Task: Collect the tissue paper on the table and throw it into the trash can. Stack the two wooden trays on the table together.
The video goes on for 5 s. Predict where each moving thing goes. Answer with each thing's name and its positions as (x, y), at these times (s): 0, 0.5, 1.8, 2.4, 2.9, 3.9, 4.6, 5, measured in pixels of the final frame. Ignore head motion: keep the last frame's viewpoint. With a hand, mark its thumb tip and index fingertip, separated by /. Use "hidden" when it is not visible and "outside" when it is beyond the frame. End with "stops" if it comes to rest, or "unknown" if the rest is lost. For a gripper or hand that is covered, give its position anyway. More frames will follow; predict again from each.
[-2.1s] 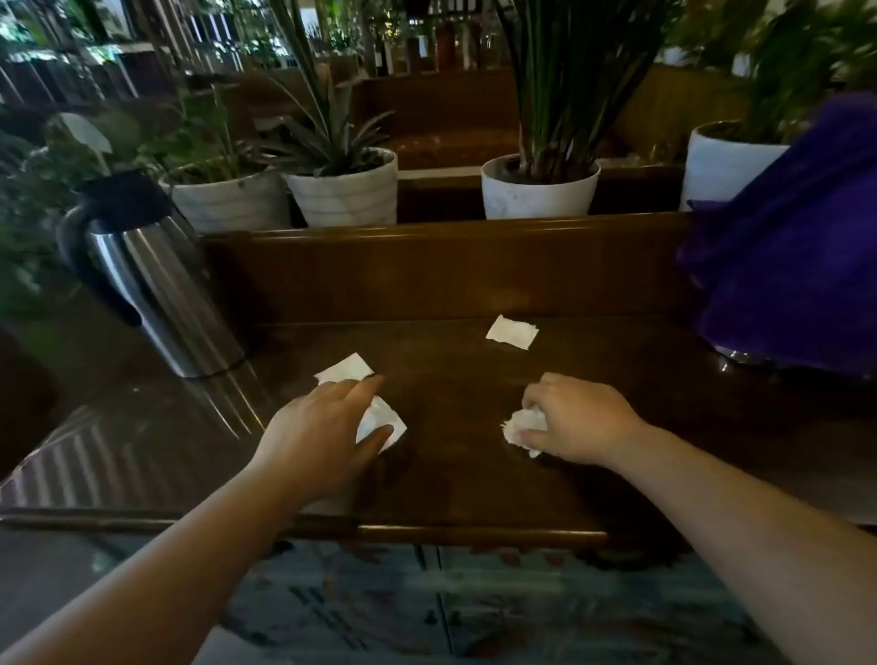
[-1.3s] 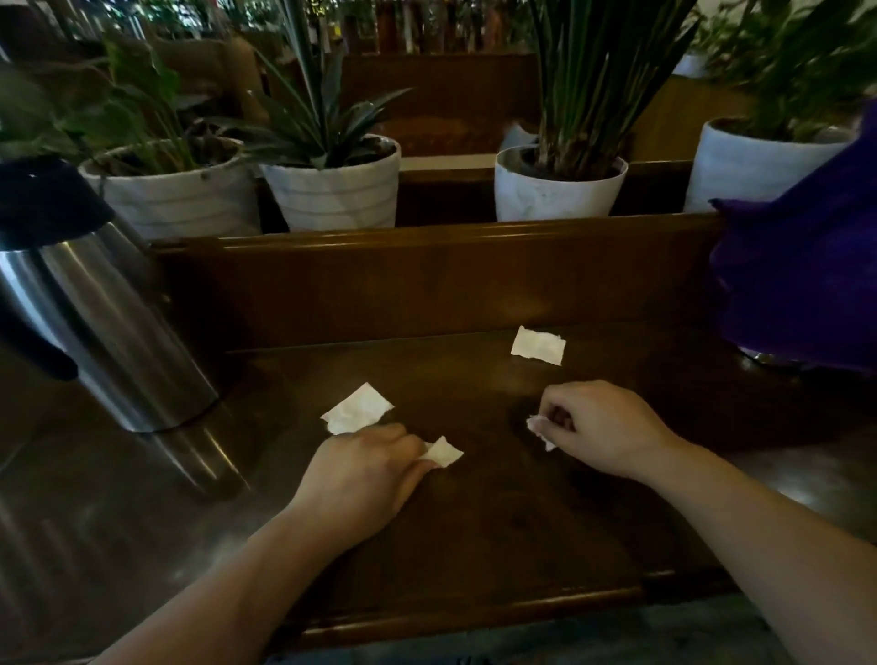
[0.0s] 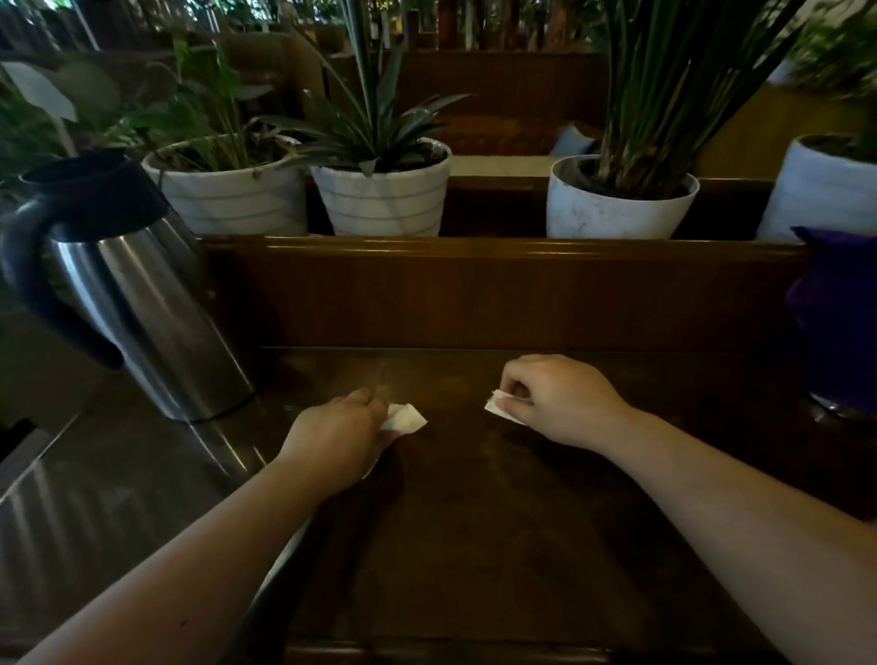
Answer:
white tissue piece: (403, 418) (567, 454) outside outside hidden hidden hidden hidden
flat white tissue piece: (371, 466) (523, 508) outside hidden hidden hidden hidden hidden
torn white tissue piece: (504, 406) (626, 496) outside outside hidden hidden hidden hidden
left hand: (399, 431)/(389, 400) (563, 468)/(549, 461) outside outside outside unknown
right hand: (491, 397)/(496, 392) (613, 485)/(620, 481) outside outside outside unknown

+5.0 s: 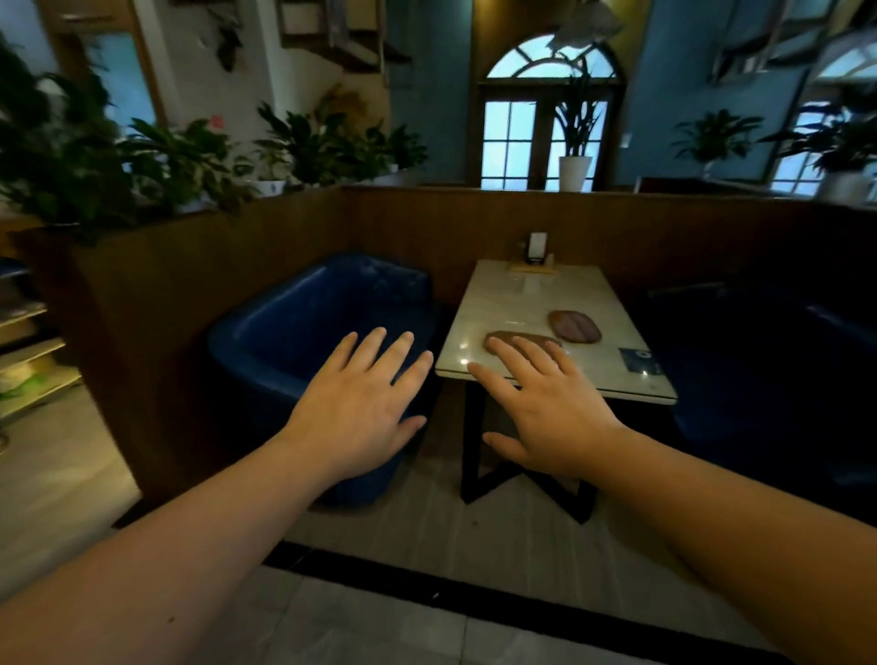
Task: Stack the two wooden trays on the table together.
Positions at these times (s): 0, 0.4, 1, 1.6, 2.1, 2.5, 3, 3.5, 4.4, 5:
wooden tray with dark stripe: (574, 326) (574, 326) (574, 326) (574, 326) (574, 326) (574, 326) (573, 330) (573, 330) (546, 310) (528, 323)
left hand: (426, 419)/(428, 345) (454, 324)/(459, 280) (514, 303)/(512, 281) (518, 297)/(517, 284) (530, 304)/(528, 298) (546, 299)/(540, 297) (553, 305)/(543, 309) (556, 314)/(553, 314) (513, 301)/(511, 304) (494, 322)/(493, 328)
right hand: (479, 436)/(473, 359) (498, 355)/(502, 303) (553, 319)/(555, 291) (554, 314)/(558, 296) (564, 330)/(571, 314) (594, 322)/(606, 318) (597, 336)/(601, 340) (596, 335)/(600, 334) (580, 313)/(580, 310) (564, 315)/(561, 309)

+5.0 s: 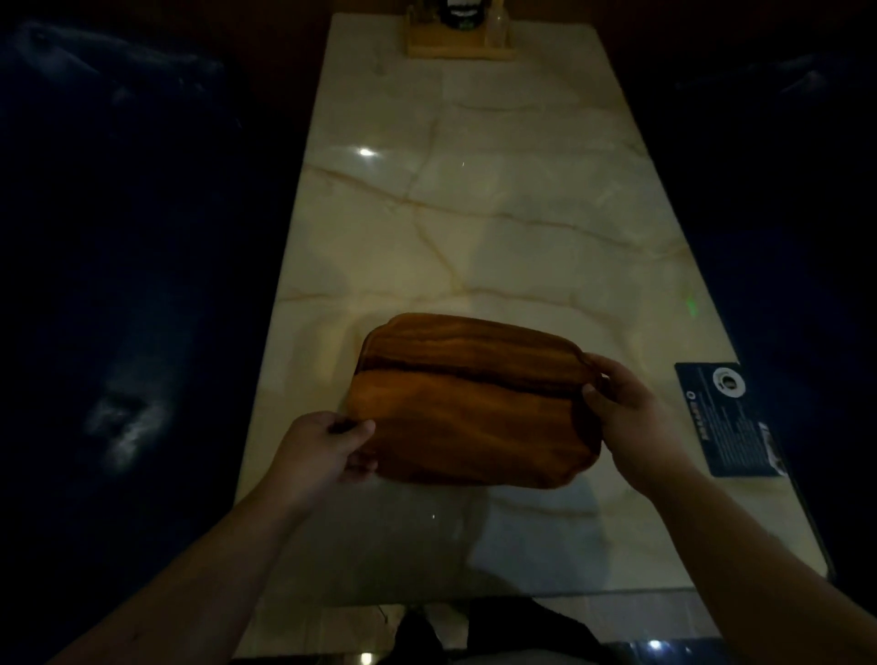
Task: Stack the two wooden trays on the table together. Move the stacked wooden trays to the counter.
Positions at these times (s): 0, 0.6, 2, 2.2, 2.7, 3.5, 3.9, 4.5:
wooden tray with dark stripe: (474, 400) (464, 416) (461, 419) (454, 422) (428, 312) hidden hidden hidden
left hand: (371, 421)/(370, 430) (384, 451)/(377, 466) (379, 396)/(373, 385) (360, 397)/(349, 396) (266, 293)/(275, 305) unknown
right hand: (586, 379)/(575, 355) (540, 407)/(539, 370) (546, 414)/(556, 420) (549, 412)/(554, 420) (552, 271)/(556, 292) outside unknown

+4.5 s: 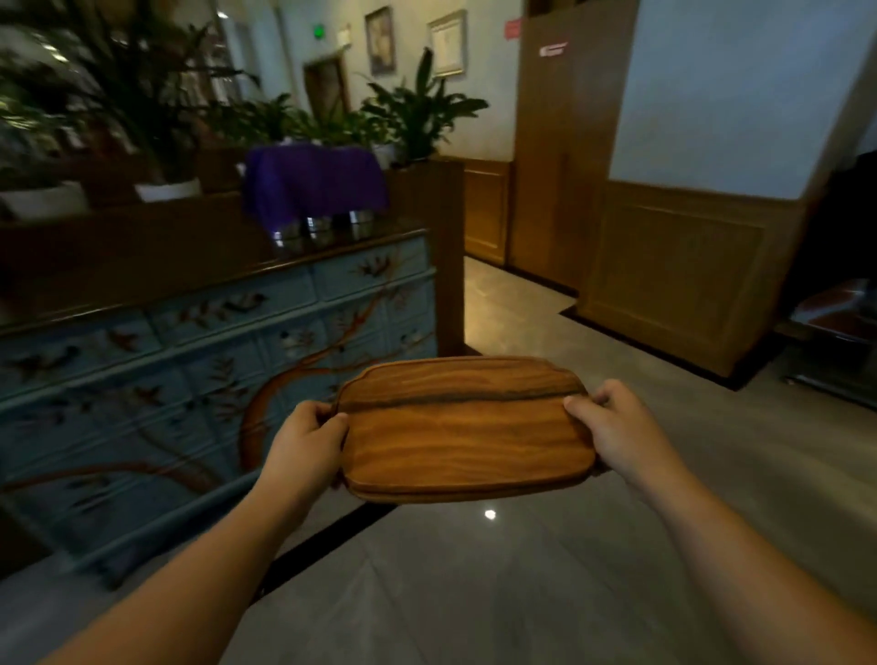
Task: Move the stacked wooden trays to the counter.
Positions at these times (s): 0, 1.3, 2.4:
wooden tray with dark stripe: (466, 426) (185, 251) (160, 260)
plain wooden tray: (466, 495) (193, 276) (166, 277)
left hand: (345, 407)/(345, 414) (114, 250)/(120, 251) (112, 261)/(110, 267)
right hand: (563, 392)/(580, 410) (237, 237)/(247, 246) (194, 245)/(205, 249)

